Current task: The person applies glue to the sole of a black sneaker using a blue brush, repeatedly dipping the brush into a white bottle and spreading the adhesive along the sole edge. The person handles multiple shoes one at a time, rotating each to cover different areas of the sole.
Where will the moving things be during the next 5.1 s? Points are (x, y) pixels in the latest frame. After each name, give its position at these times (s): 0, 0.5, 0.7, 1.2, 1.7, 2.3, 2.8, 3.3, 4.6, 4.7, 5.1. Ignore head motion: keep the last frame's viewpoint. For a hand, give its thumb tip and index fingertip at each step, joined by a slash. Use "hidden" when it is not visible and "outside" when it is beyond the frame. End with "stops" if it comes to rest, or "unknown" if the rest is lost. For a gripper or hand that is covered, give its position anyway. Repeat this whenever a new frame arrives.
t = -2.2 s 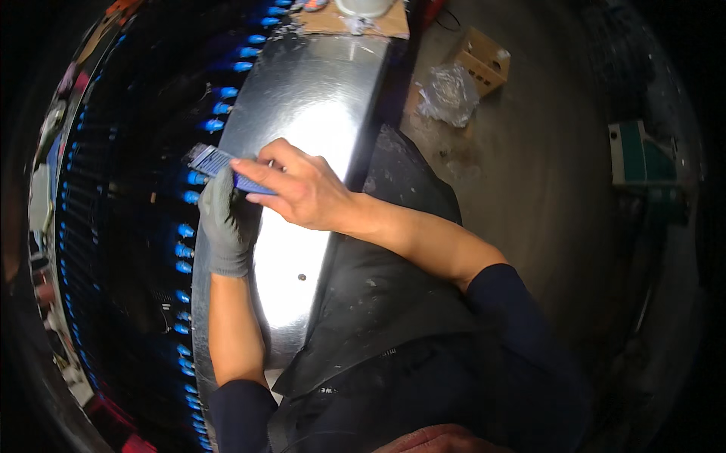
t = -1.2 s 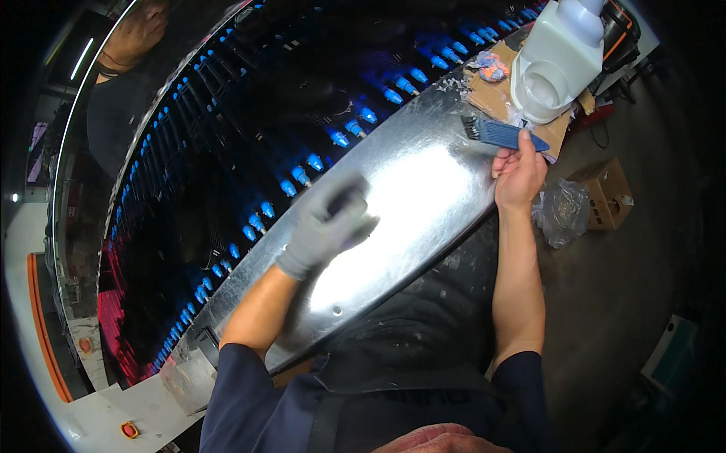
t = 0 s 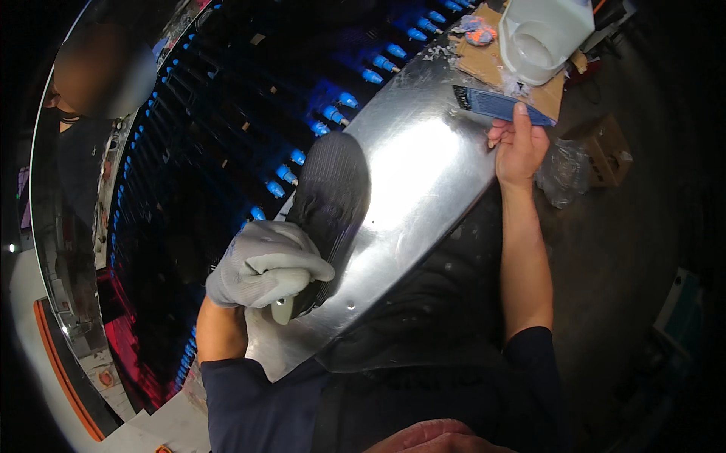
blue glue brush: (501, 106) (498, 104) (498, 100) (559, 108) (560, 41) (564, 48) (537, 106) (486, 157) (464, 207) (472, 185) (490, 174)
black knit sneaker: (326, 215) (306, 224) (288, 216) (392, 148) (385, 187) (383, 184) (376, 185) (369, 182) (377, 175) (387, 166) (401, 156)
left hand: (308, 284)/(325, 268) (339, 230)/(274, 159) (320, 217)/(269, 147) (442, 185)/(436, 113) (404, 252)/(359, 165) (379, 239)/(345, 178) (326, 216)/(327, 180) (319, 223)/(320, 183) (339, 223)/(336, 176) (353, 219)/(349, 171) (381, 209)/(379, 160)
right hand: (521, 104)/(501, 113) (514, 100)/(492, 119) (498, 102)/(488, 114) (568, 116)/(560, 110) (556, 44)/(567, 50) (570, 47)/(571, 54) (551, 108)/(541, 113) (491, 166)/(484, 159) (467, 215)/(467, 196) (478, 193)/(466, 186) (494, 184)/(488, 177)

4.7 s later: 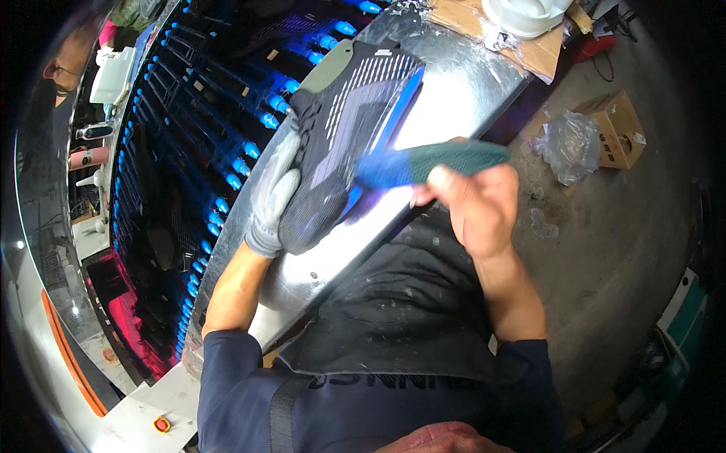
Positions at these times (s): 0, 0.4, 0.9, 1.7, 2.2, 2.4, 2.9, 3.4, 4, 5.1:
blue glue brush: (429, 163) (457, 148) (451, 147) (446, 178) (442, 171) (435, 203) (501, 146) (508, 186) (510, 224) (556, 280)
black knit sneaker: (344, 142) (352, 131) (358, 129) (361, 128) (359, 128) (358, 129) (380, 134) (392, 131) (394, 131) (453, 117)
left hand: (308, 201)/(301, 150) (335, 191)/(325, 138) (338, 189)/(324, 142) (358, 195)/(331, 136) (354, 192)/(330, 141) (352, 191)/(330, 143) (388, 180)/(369, 111) (379, 185)/(388, 110) (380, 183)/(403, 107) (424, 153)/(478, 41)
right hand: (435, 173)/(421, 164) (461, 161)/(454, 152) (452, 162)/(450, 145) (445, 191)/(441, 176) (447, 183)/(442, 173) (433, 212)/(435, 196) (509, 167)/(501, 149) (509, 205)/(508, 185) (507, 243)/(515, 220) (561, 283)/(587, 266)

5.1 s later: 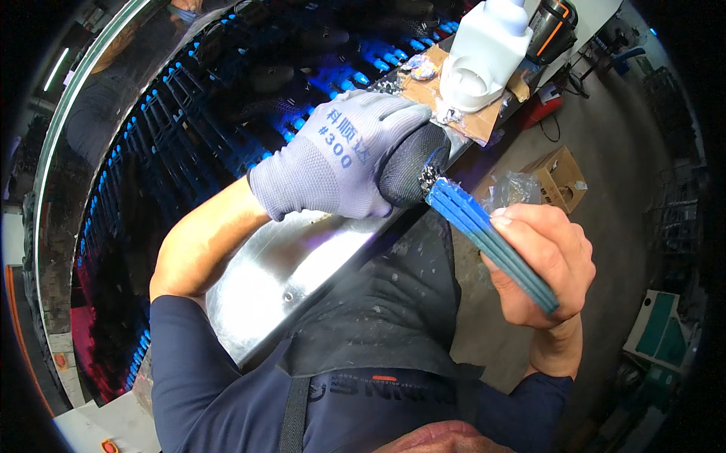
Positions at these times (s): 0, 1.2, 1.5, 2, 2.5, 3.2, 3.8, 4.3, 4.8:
blue glue brush: (485, 240) (487, 180) (526, 136) (508, 96) (473, 80) (486, 114) (465, 120) (458, 144) (439, 178)
black knit sneaker: (411, 161) (441, 94) (367, 83) (321, 135) (331, 182) (334, 186) (342, 191) stops
left hand: (389, 189)/(429, 111) (400, 148)/(445, 85) (358, 132)/(358, 74) (276, 147)/(306, 111) (302, 193)/(320, 159) (297, 200)/(326, 163) (301, 203)/(330, 165) (302, 200)/(332, 164) (303, 194)/(330, 156)
right hand: (491, 247)/(501, 220) (513, 182)/(503, 161) (528, 143)/(526, 140) (504, 98)/(505, 99) (474, 81)/(487, 82) (497, 116)/(488, 117) (473, 124)/(463, 119) (460, 156)/(457, 142) (446, 188)/(443, 174)

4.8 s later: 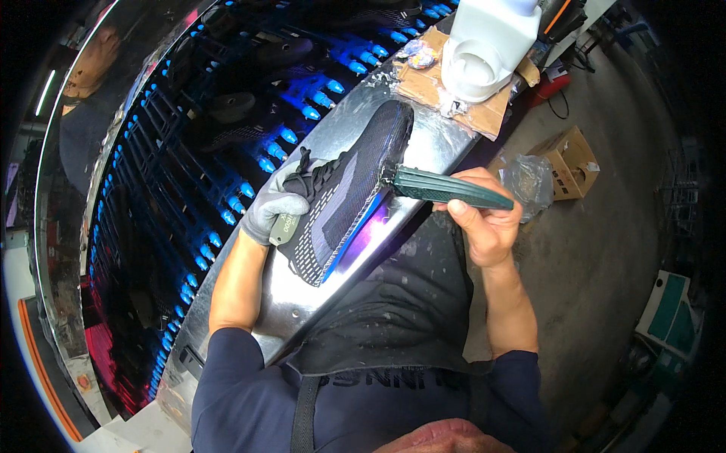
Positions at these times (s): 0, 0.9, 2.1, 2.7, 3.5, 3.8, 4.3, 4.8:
blue glue brush: (447, 188) (435, 222) (517, 78) (517, 67) (496, 129) (501, 107) (500, 138) (486, 153)
black knit sneaker: (344, 195) (349, 194) (348, 175) (342, 153) (380, 120) (384, 119) (364, 115) (363, 106)
left hand: (302, 209)/(328, 160) (310, 200)/(332, 154) (314, 170)/(343, 138) (299, 143)/(327, 129) (325, 92)/(353, 85) (335, 89)/(361, 78) (302, 88)/(328, 75) (324, 85)/(344, 61)
right hand: (454, 199)/(451, 184) (430, 227)/(438, 210) (515, 82)/(514, 79) (520, 68)/(516, 74) (509, 141)/(493, 121) (509, 120)/(500, 102) (504, 157)/(499, 129) (485, 169)/(487, 142)

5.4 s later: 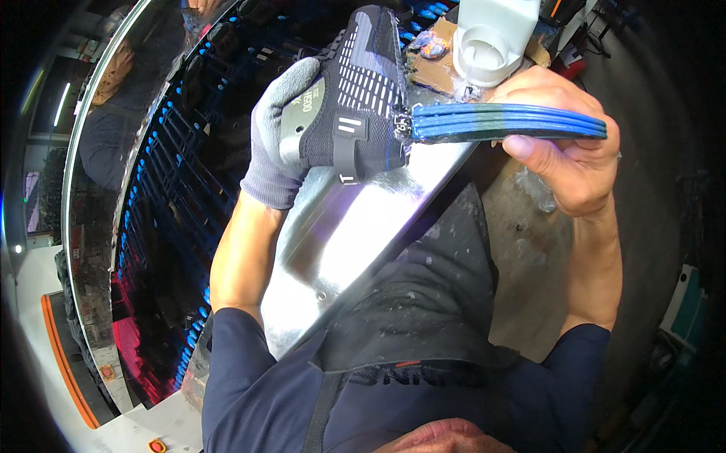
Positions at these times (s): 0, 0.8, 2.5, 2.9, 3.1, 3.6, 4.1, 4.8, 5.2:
blue glue brush: (501, 123) (488, 139) (432, 110) (432, 121) (430, 121) (438, 123) (435, 125) (488, 112) (505, 109)
black knit sneaker: (354, 102) (352, 75) (256, 215) hidden hidden hidden hidden hidden hidden
black knit sneaker: hidden hidden hidden hidden hidden hidden hidden (317, 130) (319, 215)
left hand: (304, 83)/(315, 62) (334, 53)/(365, 37) (229, 216)/(257, 206) (178, 231)/(164, 221) (166, 220)/(155, 214) (168, 220)/(159, 213) (173, 200)/(160, 183) (297, 145)/(308, 110) (313, 264)/(329, 249)
right hand: (506, 145)/(501, 114) (512, 150)/(498, 117) (448, 115)/(437, 113) (444, 123)/(436, 124) (443, 123)/(435, 127) (451, 126)/(443, 131) (450, 127)/(440, 134) (510, 125)/(489, 116) (526, 124)/(504, 112)

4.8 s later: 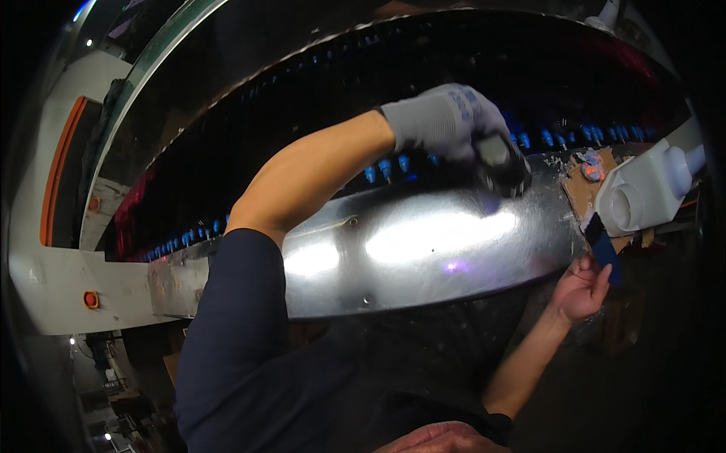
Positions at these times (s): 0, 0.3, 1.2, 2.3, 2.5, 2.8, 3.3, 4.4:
blue glue brush: (602, 249) (612, 255) (616, 255) (644, 224) (647, 242) (573, 254) (573, 243) (533, 270)
black knit sneaker: (497, 162) (468, 238) (446, 216) (463, 233) (461, 232) (447, 223) (446, 223) (468, 218)
left hand: (472, 159)/(500, 141) (428, 272)/(451, 269) (479, 241)/(485, 155) (429, 251)/(450, 203) (410, 232)/(428, 199) (401, 223)/(415, 193) (398, 234)/(410, 197) (420, 254)/(450, 201)
right hand: (608, 269)/(601, 253) (616, 277)/(610, 256) (623, 269)/(616, 261) (648, 226)/(643, 230) (647, 249)/(641, 243) (582, 264)/(576, 255) (570, 251)/(567, 246) (526, 284)/(524, 272)

